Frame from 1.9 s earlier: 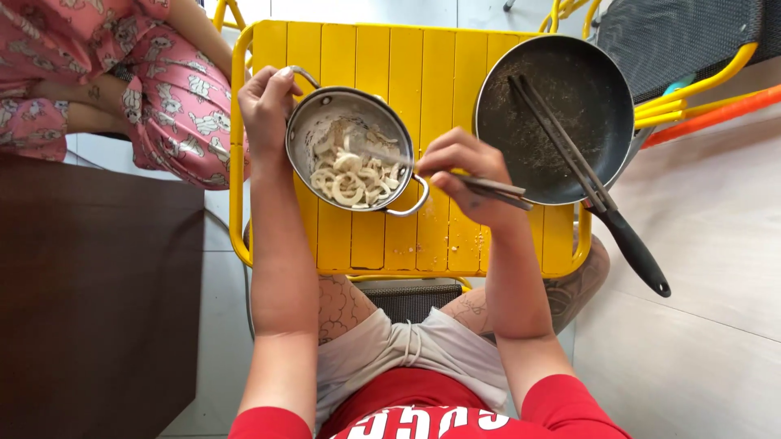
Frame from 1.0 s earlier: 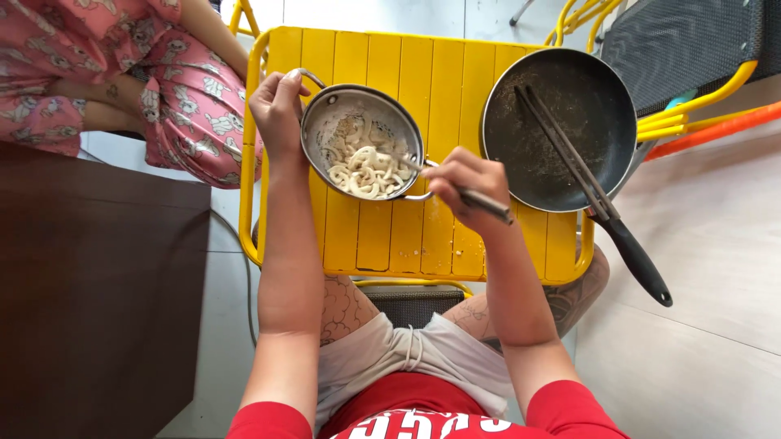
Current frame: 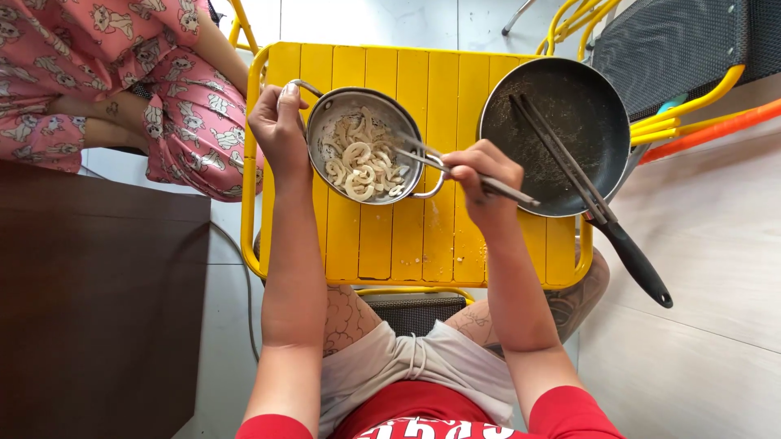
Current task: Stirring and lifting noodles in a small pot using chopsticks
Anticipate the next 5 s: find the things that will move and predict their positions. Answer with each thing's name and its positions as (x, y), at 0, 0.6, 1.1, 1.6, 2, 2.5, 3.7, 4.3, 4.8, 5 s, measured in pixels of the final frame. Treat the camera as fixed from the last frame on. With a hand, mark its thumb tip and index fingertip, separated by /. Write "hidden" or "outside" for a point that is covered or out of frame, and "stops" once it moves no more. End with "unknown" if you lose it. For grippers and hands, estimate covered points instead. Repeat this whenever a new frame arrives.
small steel pot: (365, 145) (346, 143) (349, 143) (355, 152) (354, 156) (365, 161) (359, 156) stops
pair of dark chopsticks: (466, 172) (449, 170) (449, 151) (458, 149) (469, 158) (445, 185) (470, 160) (427, 176) (463, 175) (473, 165)
pale noodles: (364, 165) (348, 163) (349, 160) (356, 168) (354, 170) (359, 179) (356, 171) (359, 175) (367, 188) (368, 184)
left hand: (292, 86)/(305, 107) (267, 87)/(275, 109) (262, 94)/(279, 114) (269, 97)/(288, 114) (275, 94)/(293, 112) (295, 93)/(310, 115) (290, 92)/(298, 117) (301, 94)/(314, 114) (295, 92)/(309, 113) (291, 92)/(305, 113)
right hand: (456, 170)/(440, 160) (438, 169)/(427, 159) (451, 145)/(436, 146) (485, 134)/(455, 145) (508, 147)/(473, 156) (446, 187)/(438, 185) (475, 140)/(459, 155) (412, 180)/(407, 165) (462, 187)/(439, 166) (469, 152)/(454, 153)

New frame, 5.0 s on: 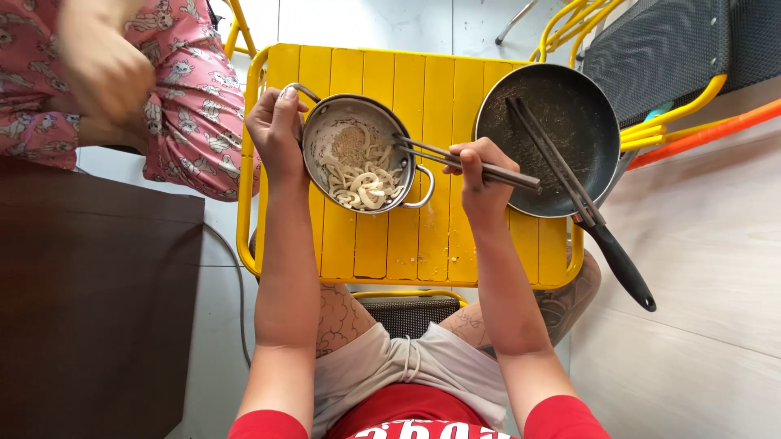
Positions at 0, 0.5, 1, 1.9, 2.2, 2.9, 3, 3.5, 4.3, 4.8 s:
pair of dark chopsticks: (467, 165) (456, 155) (448, 149) (452, 160) (434, 167) (439, 169) (433, 176) (431, 169) stops
left hand: (291, 91)/(304, 112) (286, 96)/(303, 115) (308, 96)/(319, 118) (297, 91)/(302, 118) (298, 92)/(304, 117) (299, 90)/(303, 116) (298, 91)/(304, 115) (299, 88)/(305, 114) (295, 92)/(307, 109) (293, 93)/(305, 112)
right hand: (463, 152)/(448, 154) (473, 138)/(442, 147) (468, 131)/(438, 144) (453, 152)/(441, 154) (424, 167)/(415, 163) (426, 164)/(416, 166) (418, 175)/(408, 178) (420, 168)/(409, 169) (419, 166)/(410, 169) (415, 169)/(404, 165)

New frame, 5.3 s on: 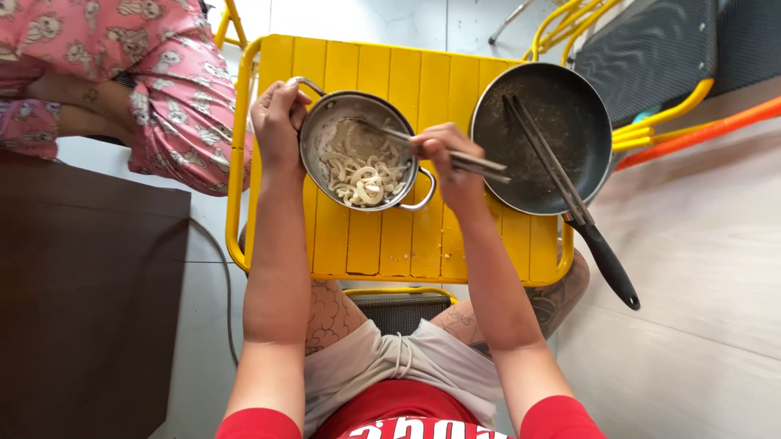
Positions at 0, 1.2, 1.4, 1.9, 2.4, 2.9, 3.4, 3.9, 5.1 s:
pair of dark chopsticks: (434, 148) (445, 155) (466, 147) (452, 117) (437, 119) (450, 107) (424, 125) (469, 123) (450, 128)
left hand: (294, 84)/(307, 105) (297, 84)/(302, 106) (297, 84)/(302, 108) (295, 84)/(303, 105) (302, 85)/(311, 106) (304, 85)/(313, 104) (305, 86)/(314, 105) (316, 88)/(323, 108) (319, 88)/(327, 109)
right hand: (427, 143)/(410, 144) (440, 146)/(422, 156) (459, 124)/(441, 148) (444, 92)/(426, 122) (428, 97)/(414, 121) (442, 85)/(427, 105) (414, 107)/(401, 126) (464, 96)/(445, 120) (438, 101)/(424, 130)

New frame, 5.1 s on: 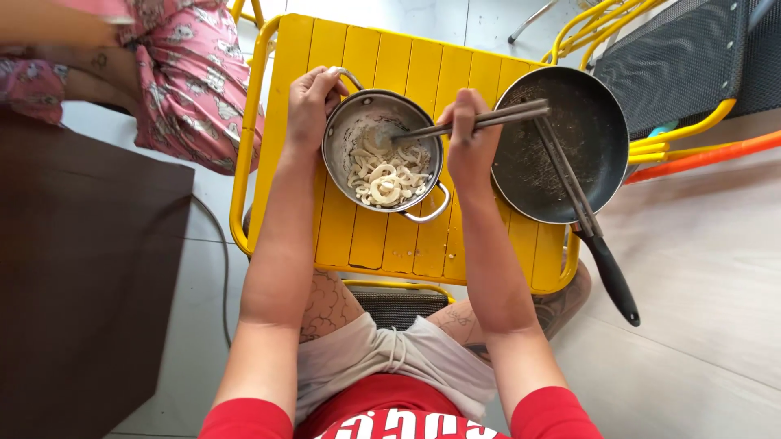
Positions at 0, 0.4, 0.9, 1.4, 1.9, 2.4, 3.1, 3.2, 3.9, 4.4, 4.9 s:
pair of dark chopsticks: (470, 123) (463, 121) (490, 115) (474, 120) (478, 117) (501, 116) (498, 116) (476, 121) (477, 119) (474, 122) (493, 116)
right hand: (461, 94)/(443, 123) (453, 91)/(436, 123) (490, 84)/(461, 112) (461, 94)/(445, 123) (470, 85)/(451, 118) (500, 80)/(473, 115) (494, 84)/(469, 119) (462, 92)/(446, 126) (458, 93)/(442, 120) (459, 93)/(437, 129) (488, 86)/(458, 114)

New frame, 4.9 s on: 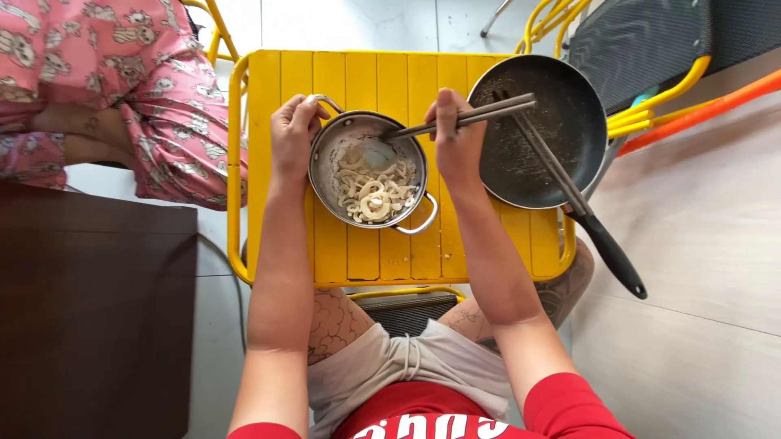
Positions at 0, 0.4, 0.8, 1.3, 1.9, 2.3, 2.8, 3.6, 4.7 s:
pair of dark chopsticks: (458, 119) (434, 129) (423, 135) (426, 134) (424, 137) (410, 154) (402, 165) (400, 168) (421, 152)
right hand: (447, 92)/(424, 122) (418, 106)/(406, 135) (397, 115)/(391, 145) (403, 118)/(391, 141) (394, 124)/(387, 142) (380, 141)/(380, 161) (367, 159)/(372, 165) (356, 163)/(371, 168) (383, 134)/(395, 149)

